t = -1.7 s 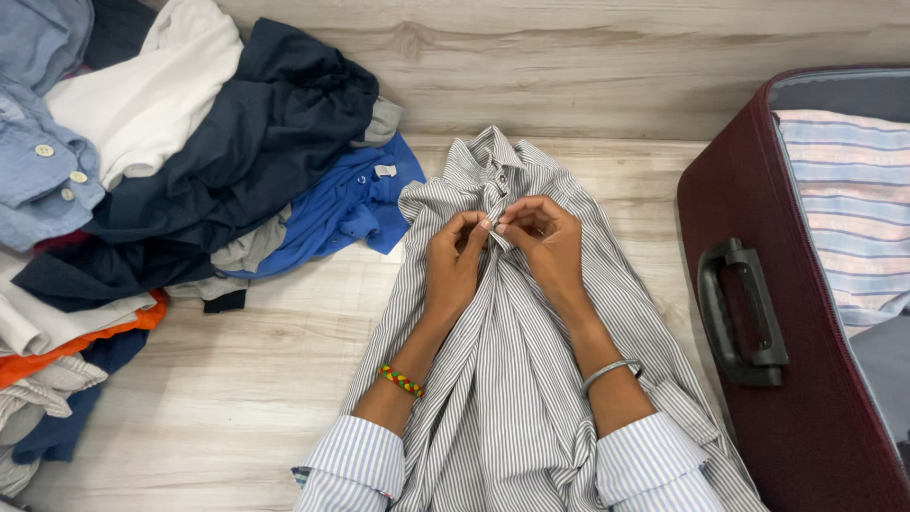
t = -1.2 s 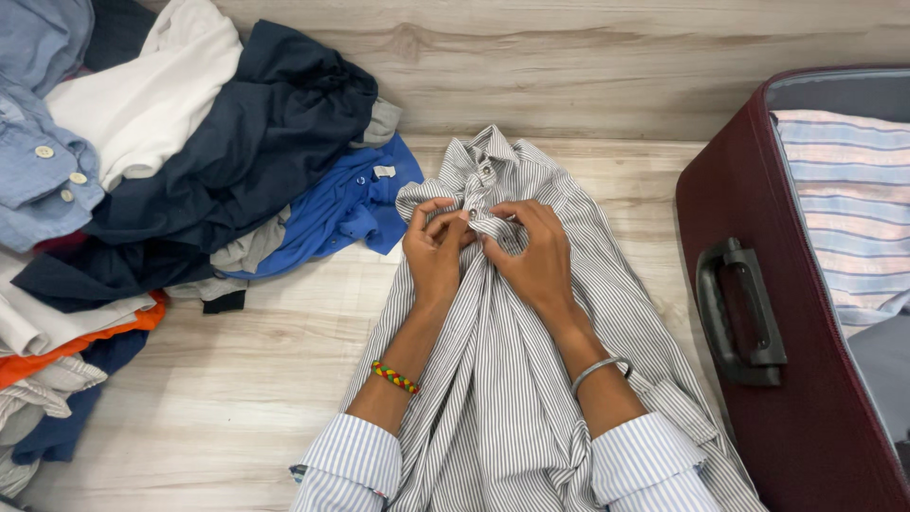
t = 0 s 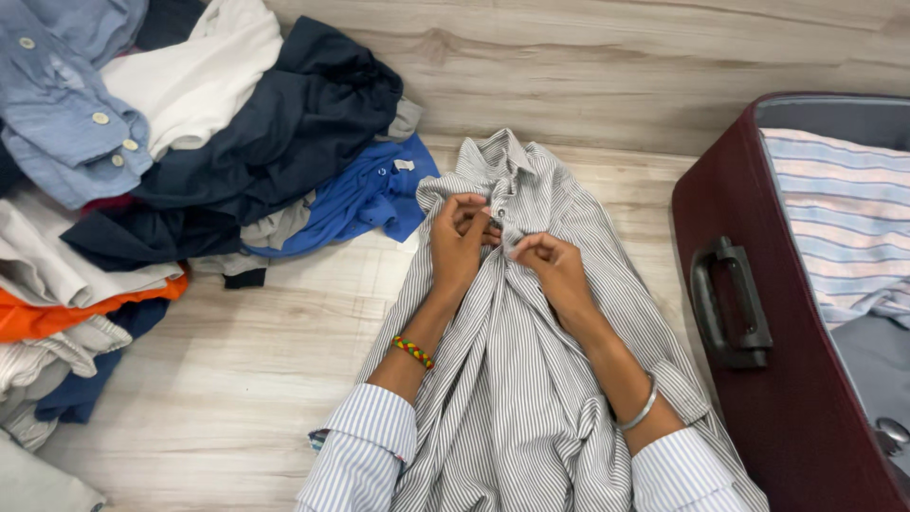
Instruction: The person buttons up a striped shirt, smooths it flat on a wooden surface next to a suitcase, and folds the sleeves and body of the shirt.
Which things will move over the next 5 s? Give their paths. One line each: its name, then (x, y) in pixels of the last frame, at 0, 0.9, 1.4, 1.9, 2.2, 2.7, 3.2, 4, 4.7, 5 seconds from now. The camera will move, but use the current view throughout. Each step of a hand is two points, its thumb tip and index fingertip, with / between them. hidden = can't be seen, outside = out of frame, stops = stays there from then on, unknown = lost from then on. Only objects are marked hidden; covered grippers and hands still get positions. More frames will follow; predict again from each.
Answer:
left hand: (486, 210)/(483, 202) (501, 278)/(501, 265) (497, 247)/(493, 244) (497, 243)/(497, 235) (502, 246)/(504, 238) (503, 242)/(505, 235) (500, 242)/(501, 235) (506, 244)/(505, 220) (509, 265)/(516, 245) (514, 275)/(521, 246)
right hand: (513, 256)/(510, 251) (505, 252)/(514, 252) (509, 254)/(519, 256) (517, 236)/(520, 236) (510, 245)/(514, 242) (514, 241)/(513, 237) (516, 245)/(511, 235) (511, 245)/(512, 242) (541, 233)/(537, 234) (567, 225)/(558, 220)

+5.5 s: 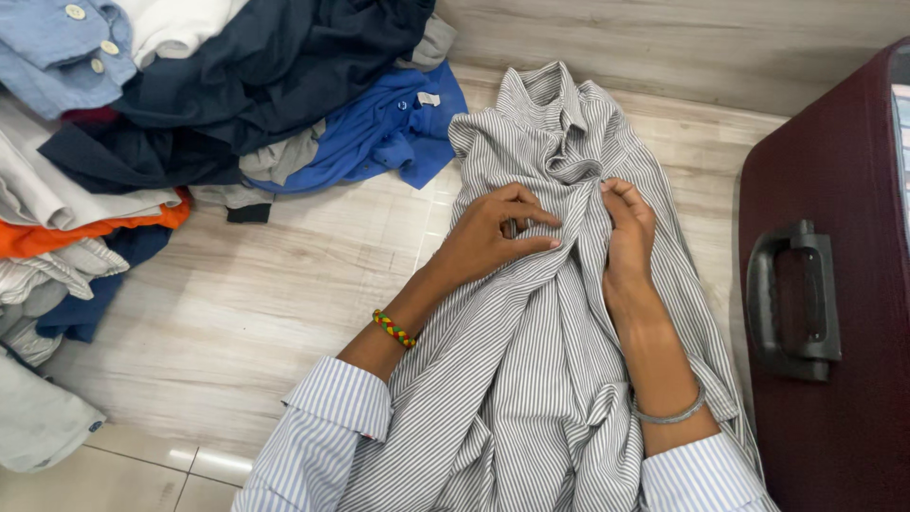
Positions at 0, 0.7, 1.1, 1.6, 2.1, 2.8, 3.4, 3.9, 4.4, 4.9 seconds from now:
left hand: (552, 249)/(556, 228) (535, 224)/(532, 206) (523, 219)/(529, 213) (520, 214)/(534, 206) (533, 223)/(541, 204) (538, 234)/(546, 217) (540, 233)/(540, 211) (539, 234)/(541, 212) (539, 233)/(538, 213) (540, 229)/(543, 199)
right hand: (606, 193)/(599, 188) (587, 190)/(594, 189) (566, 208)/(576, 197) (603, 236)/(602, 228) (565, 218)/(574, 210) (560, 231)/(563, 211) (558, 228)/(569, 208) (558, 230)/(577, 218) (560, 230)/(577, 213) (555, 225)/(566, 211)

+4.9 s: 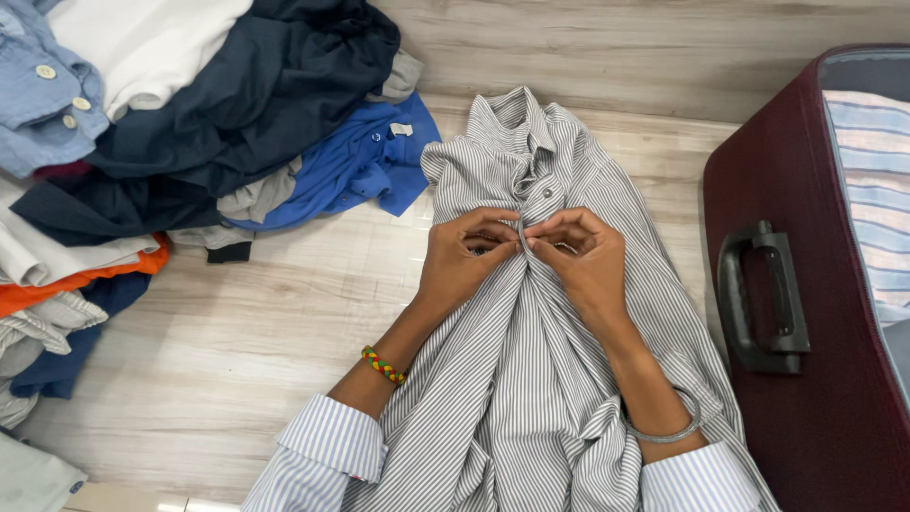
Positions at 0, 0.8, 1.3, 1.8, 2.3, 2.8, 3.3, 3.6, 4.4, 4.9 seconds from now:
left hand: (517, 245)/(517, 217) (515, 239)/(510, 213) (511, 237)/(499, 204) (519, 239)/(497, 194) (515, 241)/(501, 196) (510, 239)/(492, 186) (513, 237)/(495, 187) (517, 246)/(508, 198) (517, 246)/(514, 207) (531, 254)/(524, 215)
right hand: (531, 241)/(540, 226) (526, 241)/(530, 234) (521, 250)/(524, 229) (525, 241)/(528, 230) (533, 239)/(527, 230) (526, 250)/(528, 234) (525, 252)/(531, 241) (527, 247)/(530, 240) (529, 247)/(529, 235) (553, 227)/(554, 216)

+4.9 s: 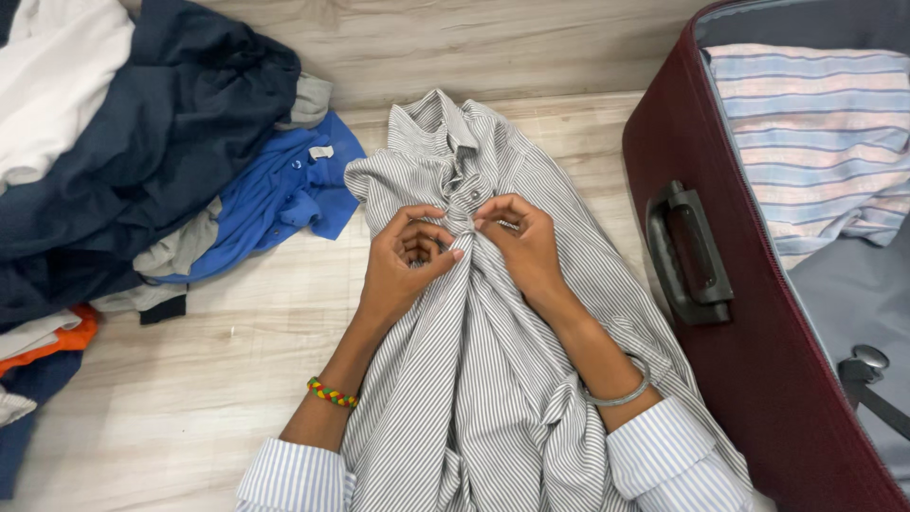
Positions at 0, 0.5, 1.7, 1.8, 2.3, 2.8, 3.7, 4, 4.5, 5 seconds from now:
left hand: (459, 256)/(446, 218) (446, 247)/(444, 244) (411, 233)/(428, 230) (431, 246)/(436, 238) (390, 213)/(407, 219) (385, 214)/(389, 215) (435, 234)/(432, 227) (425, 227)/(413, 207) (433, 250)/(444, 231) (439, 250)/(437, 229)
right hand: (478, 224)/(477, 214) (501, 201)/(502, 194) (552, 217)/(535, 166) (555, 201)/(549, 157) (549, 184)/(555, 156) (532, 211)/(533, 157) (471, 253)/(465, 242) (484, 221)/(485, 214) (475, 229)/(485, 230) (446, 248)/(446, 242)

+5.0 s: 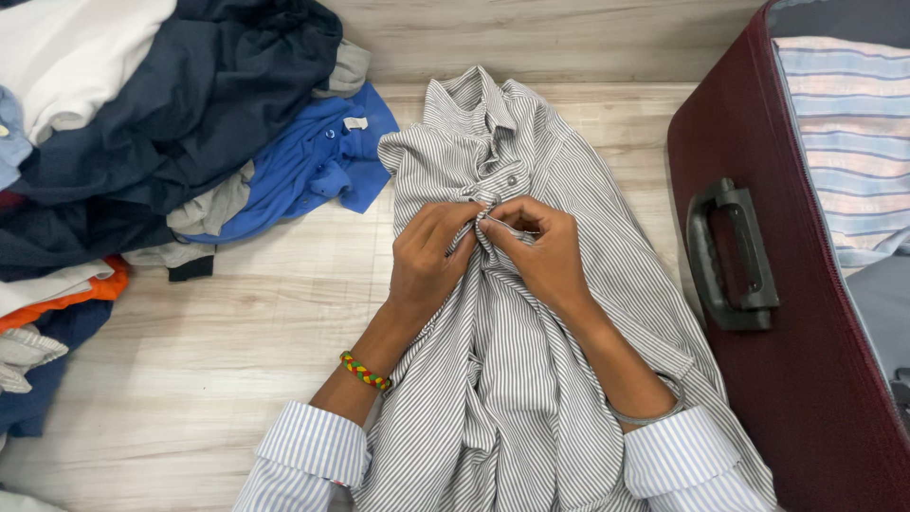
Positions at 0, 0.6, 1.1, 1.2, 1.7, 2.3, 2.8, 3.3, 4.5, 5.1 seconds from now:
left hand: (476, 228)/(478, 205) (476, 231)/(479, 207) (474, 230)/(468, 191) (474, 231)/(469, 191) (474, 228)/(452, 179) (479, 229)/(474, 189) (464, 215)/(459, 195) (469, 223)/(468, 201) (479, 224)/(465, 198) (476, 227)/(461, 191)
right hand: (483, 227)/(484, 220) (481, 224)/(482, 219) (488, 223)/(485, 215) (486, 222)/(484, 216) (483, 220)/(487, 219) (489, 215)/(490, 210) (511, 208)/(502, 199) (504, 208)/(506, 201) (495, 222)/(488, 211) (504, 215)/(489, 211)

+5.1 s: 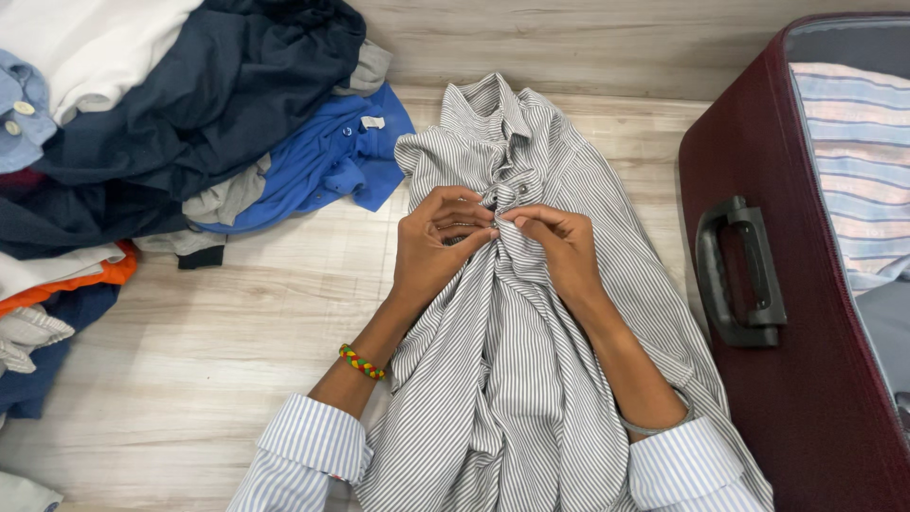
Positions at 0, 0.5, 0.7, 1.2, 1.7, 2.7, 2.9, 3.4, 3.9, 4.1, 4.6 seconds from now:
grey and white striped button-up shirt: (522, 309) (521, 308) (522, 308) (521, 309) (522, 309) (528, 310) (523, 310) (526, 307) (516, 312) (520, 332) (533, 382)
left hand: (492, 233)/(479, 197) (488, 230)/(470, 181) (484, 230)/(467, 177) (485, 230)/(465, 174) (489, 235)/(476, 183) (487, 224)/(488, 207) (472, 209)/(470, 197) (488, 223)/(476, 203) (471, 209)/(455, 173) (477, 285)/(465, 247) (510, 424)/(489, 377)
right hand: (519, 223)/(505, 218) (494, 235)/(496, 225) (493, 236)/(495, 222) (497, 231)/(494, 222) (494, 237)/(497, 228) (580, 203)/(557, 211) (569, 209)/(536, 220) (557, 212)/(568, 201) (558, 208)/(566, 199) (536, 294)/(561, 267) (627, 411)/(640, 381)

